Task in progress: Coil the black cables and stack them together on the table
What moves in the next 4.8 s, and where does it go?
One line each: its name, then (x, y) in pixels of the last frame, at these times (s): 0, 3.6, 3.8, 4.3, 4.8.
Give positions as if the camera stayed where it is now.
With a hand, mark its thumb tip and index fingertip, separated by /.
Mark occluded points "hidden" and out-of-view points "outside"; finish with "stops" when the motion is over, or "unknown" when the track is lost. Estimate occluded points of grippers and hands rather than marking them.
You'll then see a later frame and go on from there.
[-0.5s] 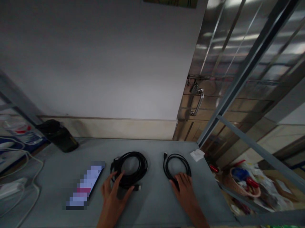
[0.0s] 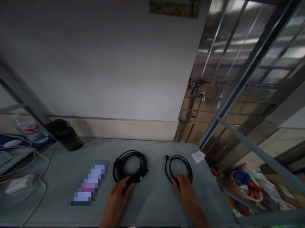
long thick black cable coil: (131, 167) (132, 164) (132, 164) (133, 162) (156, 178)
short thin black cable: (179, 170) (136, 200) (137, 176) (133, 165) (157, 180)
left hand: (132, 185)/(131, 177) (124, 200)/(129, 196) (125, 179)/(125, 178) (127, 169)/(118, 162) (131, 171)/(132, 173)
right hand: (174, 182)/(174, 180) outside (128, 202)/(133, 196) (127, 182)/(129, 170) (153, 200)/(153, 189)

